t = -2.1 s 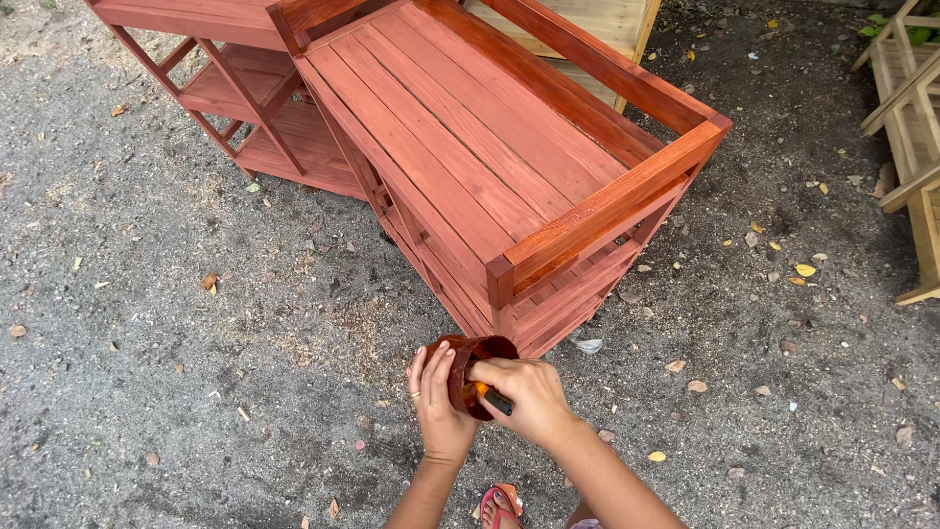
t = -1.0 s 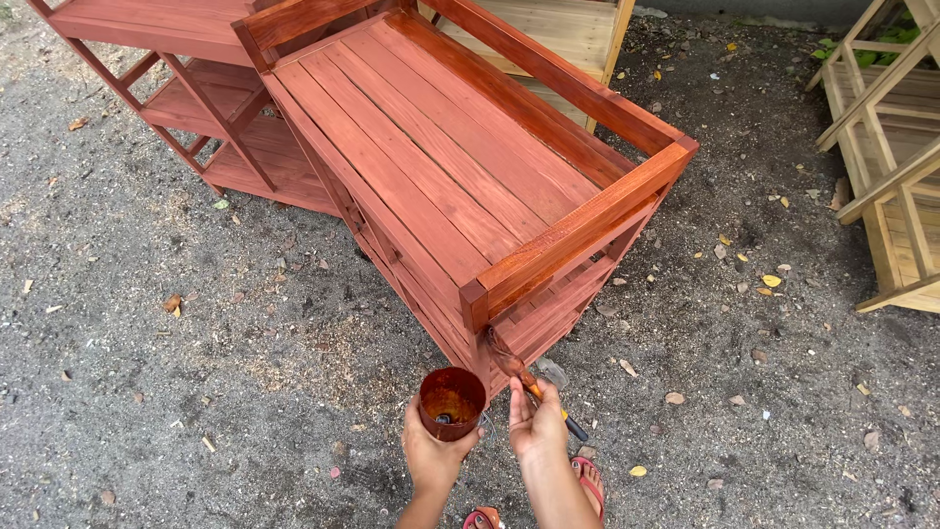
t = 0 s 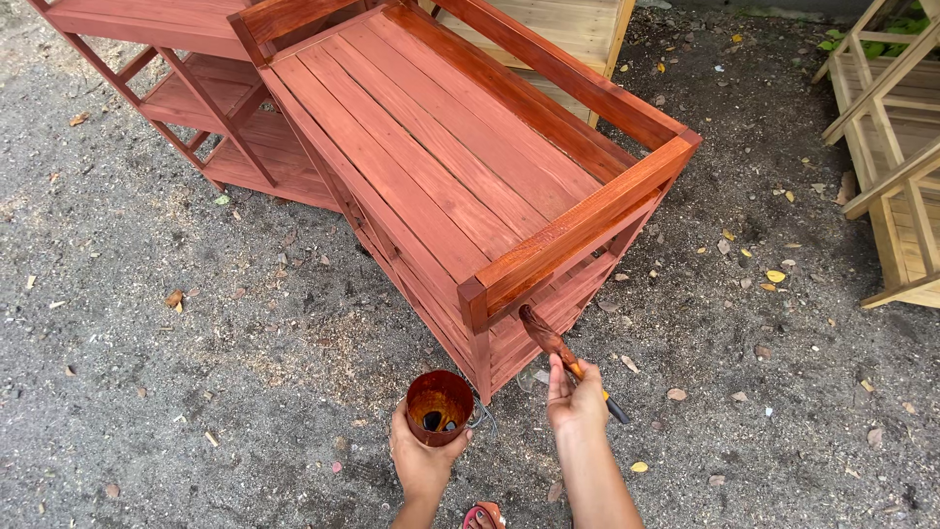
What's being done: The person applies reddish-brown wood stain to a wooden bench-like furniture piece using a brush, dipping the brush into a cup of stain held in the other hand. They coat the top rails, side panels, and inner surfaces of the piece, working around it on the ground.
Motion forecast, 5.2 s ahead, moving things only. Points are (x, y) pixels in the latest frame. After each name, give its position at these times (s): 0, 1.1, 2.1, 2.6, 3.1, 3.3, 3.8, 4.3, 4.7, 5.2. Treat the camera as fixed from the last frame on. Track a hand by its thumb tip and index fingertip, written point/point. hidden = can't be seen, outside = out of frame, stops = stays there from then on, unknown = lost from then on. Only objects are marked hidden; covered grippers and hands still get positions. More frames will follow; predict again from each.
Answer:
plastic cup of stain: (439, 407) (466, 402) (522, 381) (533, 363) (516, 371) (516, 369) (534, 357) (532, 351) (535, 351) (540, 352)
cloth-wrapped brush with yellow and black handle: (567, 357) (543, 363) (588, 312) (689, 240) (578, 330) (590, 309) (696, 241) (643, 282) (640, 260) (684, 260)
left hand: (470, 432)/(407, 400) (498, 428)/(436, 388) (555, 399)/(495, 377) (571, 376)/(501, 360) (553, 384)/(489, 372) (553, 380)/(487, 370) (572, 367)/(502, 355) (569, 367)/(501, 350) (571, 368)/(503, 350) (577, 366)/(512, 349)
right hand: (578, 359)/(569, 359) (562, 354)/(551, 355) (591, 324)/(590, 303) (681, 249)/(691, 232) (574, 338)/(573, 315) (591, 323)/(588, 302) (698, 244)/(704, 233) (651, 287)/(650, 271) (637, 270)/(644, 251) (689, 261)/(691, 249)

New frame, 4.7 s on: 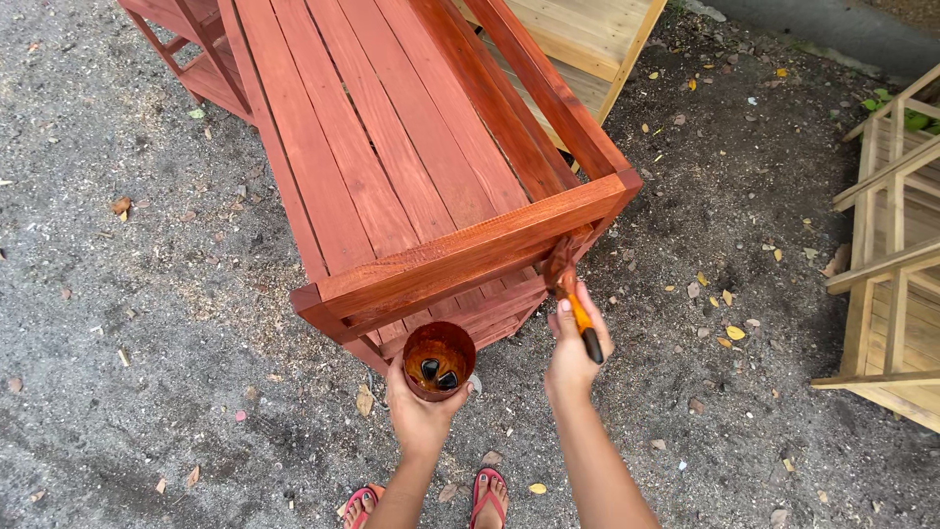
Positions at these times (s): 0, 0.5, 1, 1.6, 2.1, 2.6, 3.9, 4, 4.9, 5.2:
plastic cup of stain: (438, 360) (443, 362) (457, 355) (473, 355) (484, 370) (462, 345) (463, 345) (465, 345) (482, 339) (482, 341)
cloth-wrapped brush with yellow and black handle: (571, 294) (618, 305) (620, 296) (551, 365) (511, 381) (560, 330) (616, 291) (581, 304) (586, 301) (600, 294)
left hand: (469, 387)/(405, 350) (476, 386)/(415, 352) (487, 380)/(427, 346) (501, 383)/(450, 328) (483, 387)/(477, 343) (496, 371)/(440, 338) (491, 377)/(436, 335) (492, 378)/(439, 337) (507, 374)/(454, 330) (508, 380)/(455, 337)
right hand: (564, 303)/(579, 284) (621, 308)/(630, 295) (609, 298)/(621, 284) (552, 368)/(550, 343) (501, 387)/(499, 363) (574, 331)/(567, 320) (630, 297)/(617, 291) (597, 310)/(586, 308) (601, 306)/(587, 297) (615, 299)/(601, 290)

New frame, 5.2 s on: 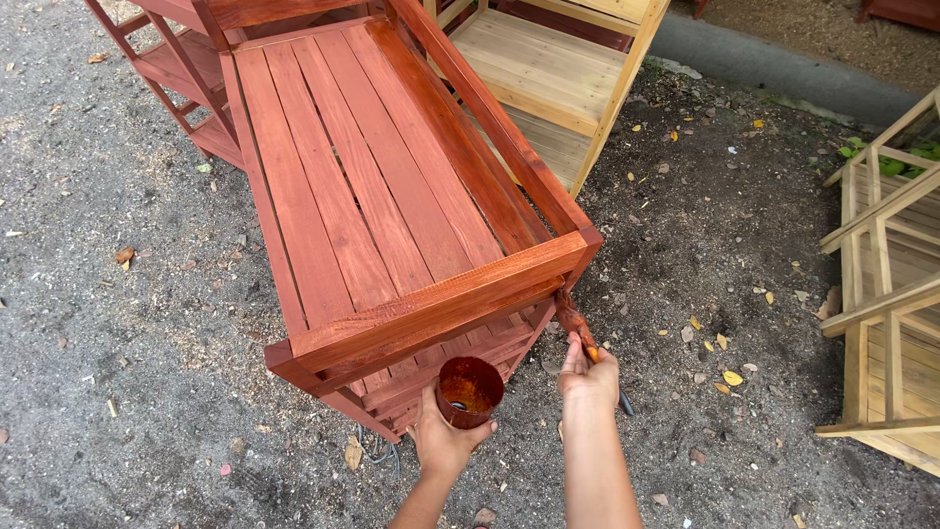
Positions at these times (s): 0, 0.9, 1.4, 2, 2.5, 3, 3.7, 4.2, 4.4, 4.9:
plastic cup of stain: (468, 391) (443, 409) (444, 412) (425, 417) (362, 448) (353, 440) (337, 443) (331, 438) stops
cloth-wrapped brush with yellow and black handle: (587, 341) (550, 362) (555, 369) (527, 371) (471, 400) (493, 385) (537, 383) (515, 390) (465, 406) (464, 403)
left hand: (495, 432)/(442, 387) (471, 444)/(418, 405) (470, 448)/(414, 400) (452, 455)/(398, 407) (384, 487)/(336, 428) (372, 482)/(328, 419) (358, 481)/(310, 419) (355, 477)/(304, 415) stops
right hand: (602, 347)/(588, 338) (567, 369)/(555, 363) (568, 369)/(557, 359) (539, 370)/(527, 369) (487, 395)/(478, 398) (509, 390)/(494, 386) (546, 384)/(541, 376) (520, 400)/(528, 388) (475, 409)/(479, 395) (474, 405)/(476, 394)

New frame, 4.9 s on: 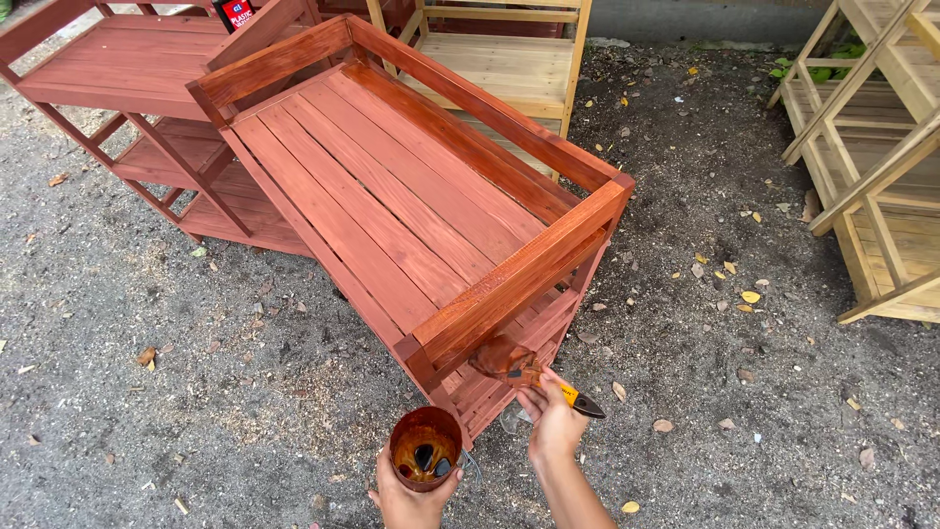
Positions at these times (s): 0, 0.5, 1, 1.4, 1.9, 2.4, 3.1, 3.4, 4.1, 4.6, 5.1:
plastic cup of stain: (425, 448) (402, 460) (424, 463) (472, 423) (481, 409) (476, 405) (475, 408) (479, 416) (380, 465) (334, 479) (307, 438)
cloth-wrapped brush with yellow and black handle: (536, 378) (518, 385) (486, 403) (593, 292) (577, 333) (550, 352) (592, 329) (615, 299) (511, 397) (452, 421) (357, 374)
left hand: (461, 469)/(394, 434) (442, 472)/(379, 451) (465, 471)/(397, 459) (511, 435)/(440, 424) (521, 420)/(455, 410) (519, 413)/(450, 408) (518, 414)/(448, 410) (520, 425)/(446, 417) (423, 481)/(347, 468) (380, 495)/(298, 480) (351, 458)/(274, 438)
right hand: (547, 376)/(544, 366) (528, 384)/(523, 377) (507, 417)/(485, 404) (595, 302)/(590, 288) (586, 330)/(578, 331) (561, 346)/(546, 347) (604, 327)/(595, 330) (627, 293)/(612, 295) (523, 389)/(509, 391) (469, 408)/(455, 411) (371, 366)/(369, 373)

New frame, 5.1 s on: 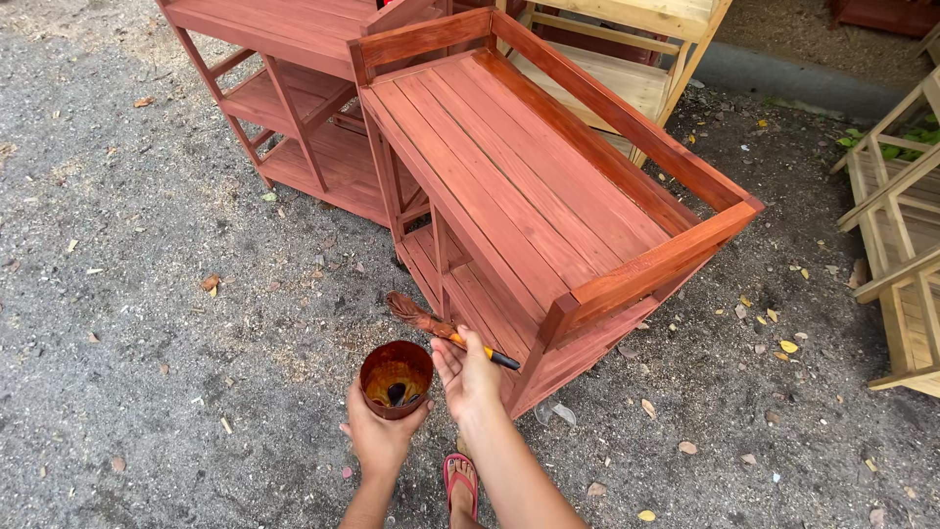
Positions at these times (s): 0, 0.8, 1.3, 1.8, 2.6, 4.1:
plastic cup of stain: (395, 379) (437, 240) (438, 191) (465, 163) (513, 147) (477, 139)
cloth-wrapped brush with yellow and black handle: (448, 332) (500, 206) (471, 194) (474, 153) (564, 157) (583, 217)
left hand: (431, 406)/(365, 373) (453, 273)/(415, 219) (447, 228)/(431, 165) (458, 177)/(463, 128) (509, 174)/(507, 125) (484, 165)/(469, 126)
right hand: (464, 328)/(458, 334) (506, 206)/(511, 201) (469, 193)/(479, 188) (466, 149)/(482, 147) (571, 158)/(579, 161) (587, 213)/(585, 220)

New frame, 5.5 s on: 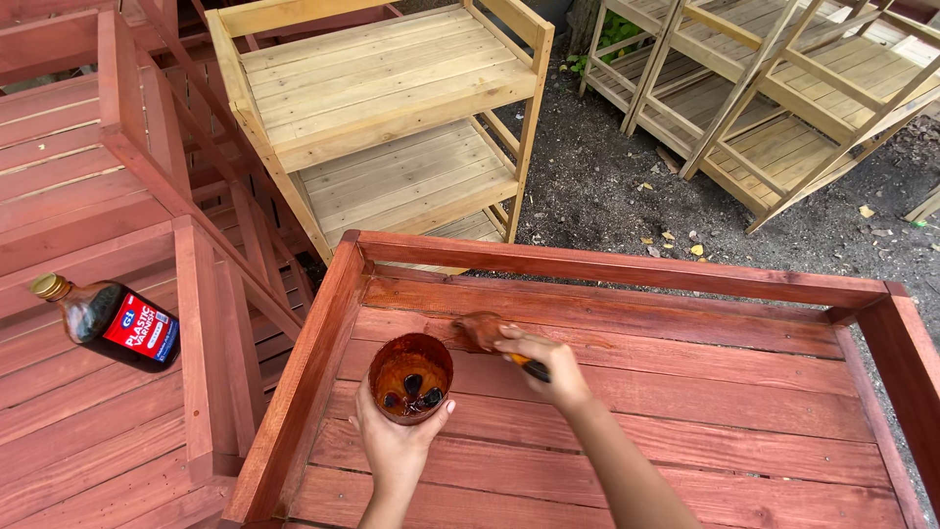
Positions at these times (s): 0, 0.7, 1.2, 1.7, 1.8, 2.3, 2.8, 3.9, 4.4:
plastic cup of stain: (410, 378) (390, 383) (377, 408) (386, 400) (379, 410) (387, 418) (381, 428) (377, 417) (429, 399)
cloth-wrapped brush with yellow and black handle: (504, 345) (560, 329) (436, 315) (585, 338) (519, 325) (469, 310) (405, 308) (407, 297) (492, 312)
left hand: (450, 402)/(384, 370) (436, 399)/(367, 378) (423, 427)/(347, 406) (429, 416)/(359, 397) (424, 424)/(351, 404) (430, 432)/(351, 412) (422, 441)/(336, 416) (421, 433)/(337, 404) (467, 420)/(398, 386)
right hand: (511, 361)/(498, 344) (563, 324)/(563, 329) (439, 314)/(442, 315) (587, 331)/(591, 336) (521, 319)/(523, 321) (472, 307)/(478, 305) (408, 303)/(412, 303) (406, 290)/(415, 296) (489, 308)/(494, 307)

